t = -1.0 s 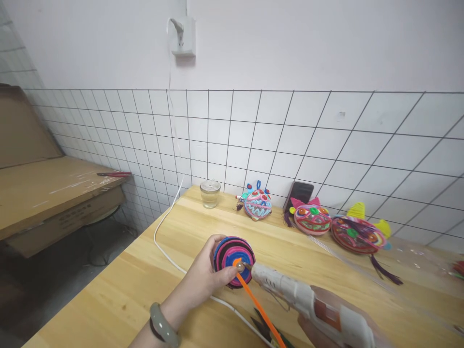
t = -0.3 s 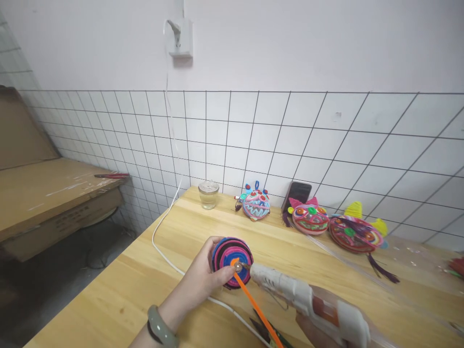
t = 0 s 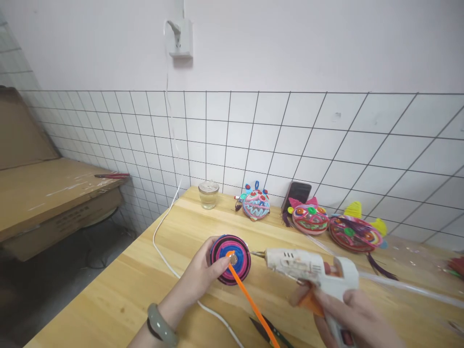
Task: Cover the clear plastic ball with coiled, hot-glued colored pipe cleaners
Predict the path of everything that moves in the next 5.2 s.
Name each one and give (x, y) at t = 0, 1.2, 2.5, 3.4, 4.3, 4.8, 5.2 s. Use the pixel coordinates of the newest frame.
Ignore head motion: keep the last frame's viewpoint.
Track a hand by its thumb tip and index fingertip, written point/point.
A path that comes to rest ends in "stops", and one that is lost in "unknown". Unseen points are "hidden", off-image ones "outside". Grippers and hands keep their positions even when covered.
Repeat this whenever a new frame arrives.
ball wrapped in pink, blue and black coils: (231, 259) (243, 272) (257, 300) (258, 294) (258, 306) (260, 322) (260, 327)
white hot glue gun with orange trigger: (320, 276) (305, 268) stops
orange pipe cleaner: (254, 304) (265, 302) (276, 315) (283, 314) (276, 318) (273, 325) (271, 328)
left hand: (232, 254)/(231, 242) (249, 271)/(244, 250) (267, 319)/(268, 281) (271, 303)/(266, 275) (264, 325)/(266, 286) (267, 340)/(270, 302) (268, 345)/(271, 309)
right hand: (308, 282)/(299, 301) (272, 301)/(261, 309) (281, 314)/(274, 320) (279, 317)/(271, 323) (281, 311)/(280, 324) (278, 317)/(273, 328) (275, 320)/(271, 331)

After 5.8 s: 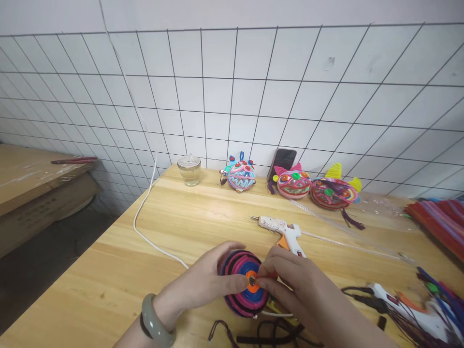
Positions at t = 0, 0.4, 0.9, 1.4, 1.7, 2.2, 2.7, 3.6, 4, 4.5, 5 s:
ball wrapped in pink, blue and black coils: (244, 282) (245, 273) (241, 267) (241, 270) (241, 272) (242, 280) (247, 268) (232, 250) (235, 253) (236, 257) (241, 264)
orange pipe cleaner: (257, 281) (260, 273) (258, 268) (267, 273) (257, 277) (265, 289) (264, 277) (264, 273) (256, 277) (251, 277) (250, 272)
left hand: (253, 283)/(250, 251) (248, 257)/(248, 250) (254, 273)/(242, 238) (248, 276)/(240, 238) (244, 283)/(241, 240) (245, 291)/(242, 238) (244, 264)/(235, 227) (239, 254)/(223, 215) (243, 272)/(225, 214) (247, 277)/(227, 217) (248, 272)/(239, 241)
right hand: (260, 277)/(262, 286) (259, 270)/(258, 278) (258, 268)/(256, 279) (263, 274)/(259, 279) (263, 272)/(258, 282) (254, 312)/(239, 252) (249, 286)/(247, 247) (267, 280)/(250, 261) (262, 286)/(248, 278) (261, 280)/(251, 286) (261, 280)/(249, 285)

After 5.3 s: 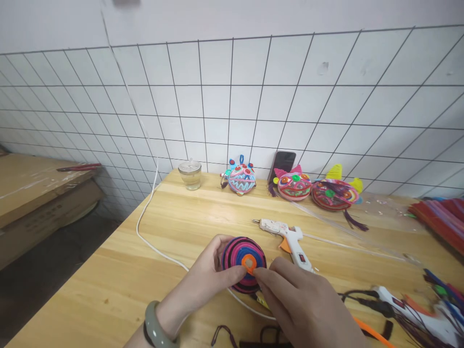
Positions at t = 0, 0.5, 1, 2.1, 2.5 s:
ball wrapped in pink, blue and black coils: (244, 265) (242, 265) (242, 268) (228, 250) (217, 236)
orange pipe cleaner: (252, 271) (250, 273) (254, 278) (276, 289) (279, 273)
left hand: (250, 266)/(244, 244) (246, 271)/(244, 245) (245, 276)/(244, 248) (230, 256)/(228, 228) (218, 237)/(212, 215)
right hand: (265, 281)/(254, 285) (262, 286)/(252, 285) (263, 286)/(246, 275) (287, 253)/(291, 264) (287, 248)/(307, 258)

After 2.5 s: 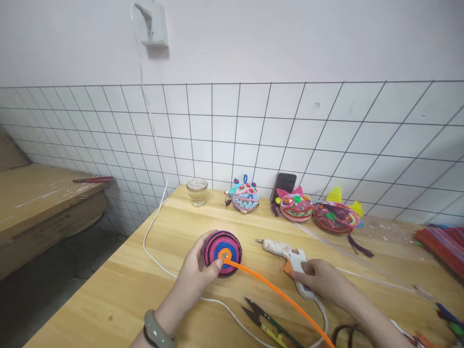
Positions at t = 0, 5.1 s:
orange pipe cleaner: (283, 295) (263, 286)

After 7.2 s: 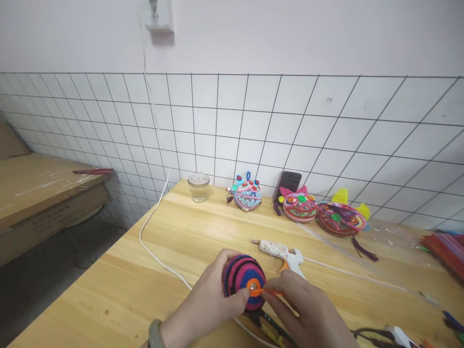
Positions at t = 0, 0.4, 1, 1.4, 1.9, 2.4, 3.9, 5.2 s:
ball wrapped in pink, blue and black coils: (244, 283) (245, 294) (246, 292) (245, 290) (246, 298) (244, 300) (240, 275) (224, 255)
orange pipe cleaner: (261, 291) (268, 296) (272, 300) (272, 300) (272, 306) (272, 312) (257, 292) (256, 279)
left hand: (247, 293)/(248, 263) (252, 298)/(254, 270) (253, 311)/(249, 263) (253, 305)/(253, 267) (251, 312)/(255, 275) (252, 316)/(249, 260) (244, 284)/(235, 247) (228, 254)/(218, 231)
right hand: (265, 293)/(259, 298) (265, 295)/(263, 305) (264, 299)/(261, 307) (264, 299)/(261, 309) (264, 306)/(261, 308) (263, 312)/(257, 309) (263, 296)/(255, 288) (268, 300)/(258, 289)

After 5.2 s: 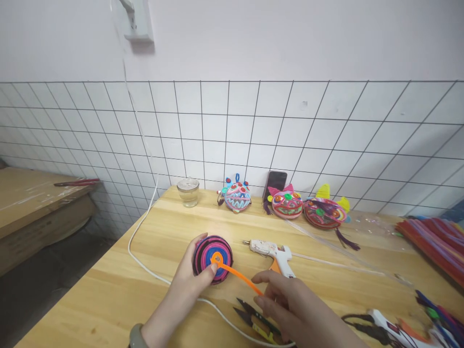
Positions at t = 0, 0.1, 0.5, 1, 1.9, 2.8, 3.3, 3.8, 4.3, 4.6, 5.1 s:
orange pipe cleaner: (245, 279) (244, 279) (244, 278) (244, 280) (253, 291) (243, 285) (245, 286) (246, 287) stops
light blue decorated ball ornament with tassel: (237, 196) (237, 196) (237, 196) (237, 196) (237, 196) (251, 208) (251, 208) stops
left hand: (216, 258)/(208, 236) (216, 257)/(207, 236) (215, 258)/(207, 235) (216, 258)/(208, 236) (216, 261)/(208, 237) (218, 269)/(211, 239) (217, 270)/(210, 240) (217, 267)/(209, 238) stops
right hand: (257, 299)/(247, 289) (256, 299)/(247, 290) (256, 299)/(247, 291) (257, 300)/(247, 290) (252, 212)/(250, 203) (262, 217)/(261, 211) (264, 218)/(262, 212) (265, 218)/(262, 211) (266, 219)/(264, 212) (267, 221)/(265, 213) (269, 224)/(267, 216)

